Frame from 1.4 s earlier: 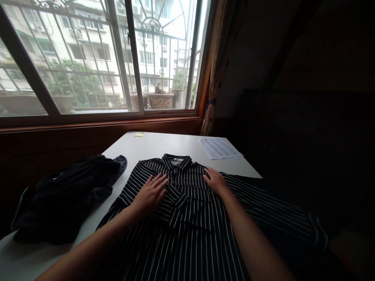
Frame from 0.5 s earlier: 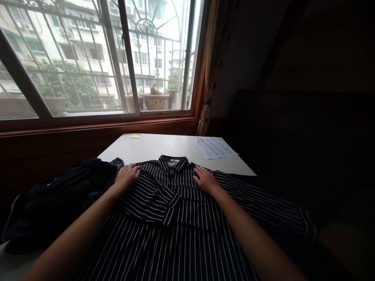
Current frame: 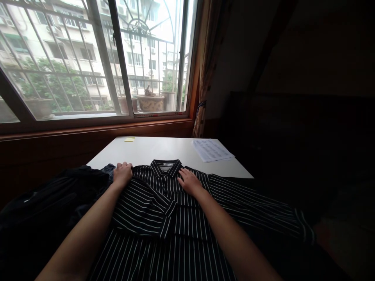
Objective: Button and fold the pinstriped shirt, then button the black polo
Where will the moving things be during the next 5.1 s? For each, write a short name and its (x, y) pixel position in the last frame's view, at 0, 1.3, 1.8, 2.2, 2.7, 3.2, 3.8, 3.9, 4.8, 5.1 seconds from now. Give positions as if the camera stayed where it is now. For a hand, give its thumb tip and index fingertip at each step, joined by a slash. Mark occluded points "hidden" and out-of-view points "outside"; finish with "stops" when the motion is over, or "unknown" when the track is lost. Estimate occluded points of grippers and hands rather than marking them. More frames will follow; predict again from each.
black pinstriped shirt: (165, 247) (155, 245) (160, 243) (162, 243) (159, 254) (158, 258) (158, 254) stops
left hand: (131, 169)/(132, 169) (164, 171)/(162, 164) (170, 177)/(171, 169) (177, 237)/(182, 210) (172, 234)/(176, 213) (163, 228)/(172, 214) (159, 215)/(155, 197) (154, 209)/(152, 195) (150, 205)/(153, 194) (165, 234)/(173, 213)
right hand: (178, 178)/(179, 171) (205, 174)/(207, 168) (271, 202)/(271, 198) (278, 202)/(279, 205) (244, 169)/(243, 164) (160, 212)/(159, 201) (215, 225)/(209, 204) (216, 227)/(209, 210) (184, 191)/(190, 179) (184, 191)/(190, 180)

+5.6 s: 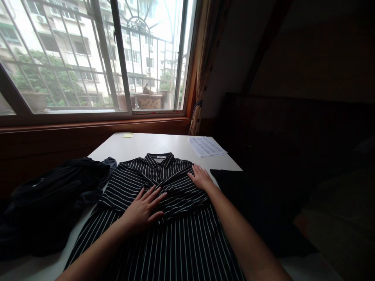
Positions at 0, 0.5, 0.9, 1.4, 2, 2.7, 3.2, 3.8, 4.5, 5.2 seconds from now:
black pinstriped shirt: (156, 231) (157, 230) (157, 230) (154, 231) (157, 232) (160, 228) (160, 222) (160, 227) (160, 227) (161, 221)
left hand: (161, 214)/(167, 194) (161, 210)/(168, 195) (161, 211)/(168, 196) (161, 210)/(165, 190) (137, 188)/(134, 179) (138, 171)/(134, 164) (140, 166)/(134, 160) (139, 168)/(134, 162) (140, 169)/(134, 163) (140, 166)/(134, 160)
right hand: (189, 173)/(193, 165) (179, 180)/(182, 171) (188, 173)/(192, 165) (183, 176)/(186, 167) (183, 178)/(187, 170) (184, 174)/(188, 166) (184, 170)/(188, 163) unknown

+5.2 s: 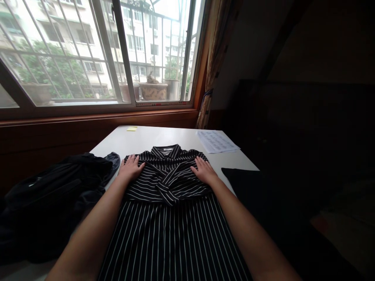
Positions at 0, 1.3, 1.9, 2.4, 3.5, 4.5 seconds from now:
black pinstriped shirt: (167, 222) (167, 232) (168, 237) (168, 234) (167, 200) (166, 196)
left hand: (144, 162)/(138, 156) (145, 196)/(143, 180) (143, 201)/(142, 184) (144, 194)/(142, 180) unknown

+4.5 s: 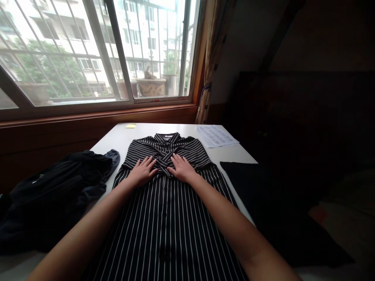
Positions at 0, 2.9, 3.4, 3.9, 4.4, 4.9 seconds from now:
black pinstriped shirt: (166, 190) (164, 194) stops
right hand: (168, 168)/(170, 157) outside outside outside outside outside

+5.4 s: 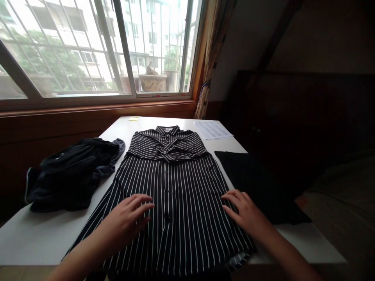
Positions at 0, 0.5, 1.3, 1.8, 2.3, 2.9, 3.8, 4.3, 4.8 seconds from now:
black pinstriped shirt: (166, 173) (166, 173) (167, 166) (167, 162) (166, 161) (167, 163) stops
left hand: (145, 218)/(155, 208) (134, 173)/(136, 167) (145, 153)/(141, 153) (144, 150)/(141, 150) (143, 151)/(138, 154) (133, 197)/(138, 182) (145, 241)/(147, 246) (143, 244)/(143, 249) (147, 246)/(148, 242)
right hand: (226, 206)/(222, 199) (215, 178)/(211, 171) (196, 154)/(199, 149) unknown

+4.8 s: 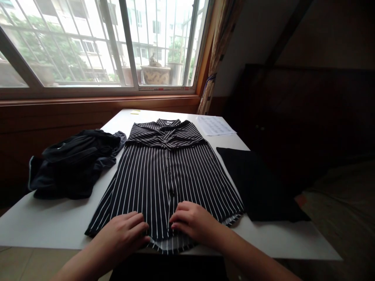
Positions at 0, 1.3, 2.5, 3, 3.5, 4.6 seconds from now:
left hand: (147, 235)/(148, 232) (148, 230)/(149, 236) (84, 240)/(100, 234) unknown
right hand: (172, 228)/(171, 224) (171, 228)/(176, 232) (190, 229)/(189, 234) (198, 232)/(193, 233) (231, 218)/(222, 212) (252, 209)/(244, 210)

